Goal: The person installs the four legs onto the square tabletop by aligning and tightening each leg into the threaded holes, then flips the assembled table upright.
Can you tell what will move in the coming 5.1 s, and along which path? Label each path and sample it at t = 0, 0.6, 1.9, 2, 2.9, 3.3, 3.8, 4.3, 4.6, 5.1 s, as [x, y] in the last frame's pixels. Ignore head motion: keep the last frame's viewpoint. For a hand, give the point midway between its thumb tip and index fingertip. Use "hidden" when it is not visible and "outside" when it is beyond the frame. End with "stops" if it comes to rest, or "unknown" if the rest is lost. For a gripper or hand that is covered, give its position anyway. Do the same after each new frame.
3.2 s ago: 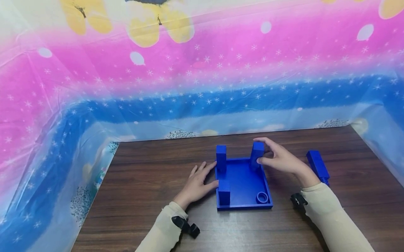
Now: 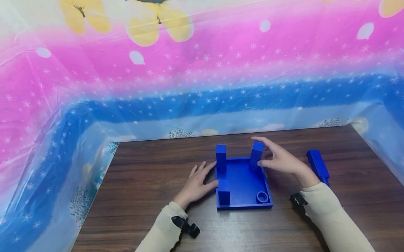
right hand: [248, 148] [249, 148] [246, 148] [245, 148] [246, 150] [248, 155] [247, 153] [248, 150] [247, 146] [257, 148]

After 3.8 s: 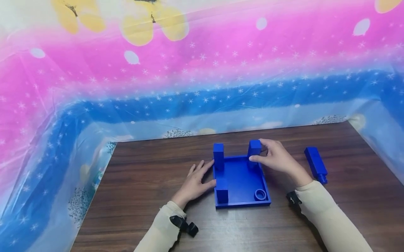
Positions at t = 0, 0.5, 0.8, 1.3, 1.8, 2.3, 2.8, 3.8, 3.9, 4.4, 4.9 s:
blue square table leg: [316, 164] [316, 164] [316, 164] [316, 164] [316, 164] [316, 164] [316, 166] [315, 172] [314, 172] [307, 171] [294, 171]
right hand: [244, 151] [246, 148] [245, 145] [254, 146] [275, 145] [289, 149] [298, 154] [298, 160] [298, 160] [290, 159] [279, 160]

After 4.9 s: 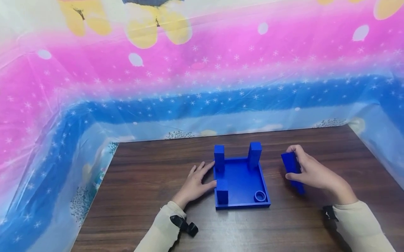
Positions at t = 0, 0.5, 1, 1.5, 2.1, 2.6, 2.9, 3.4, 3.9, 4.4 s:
blue square table leg: [294, 172] [282, 172] [270, 182] [266, 183] [263, 183] [261, 187] stops
right hand: [279, 162] [267, 163] [257, 176] [254, 177] [253, 178] [249, 185] [248, 188] [249, 184] [255, 181] [256, 180]

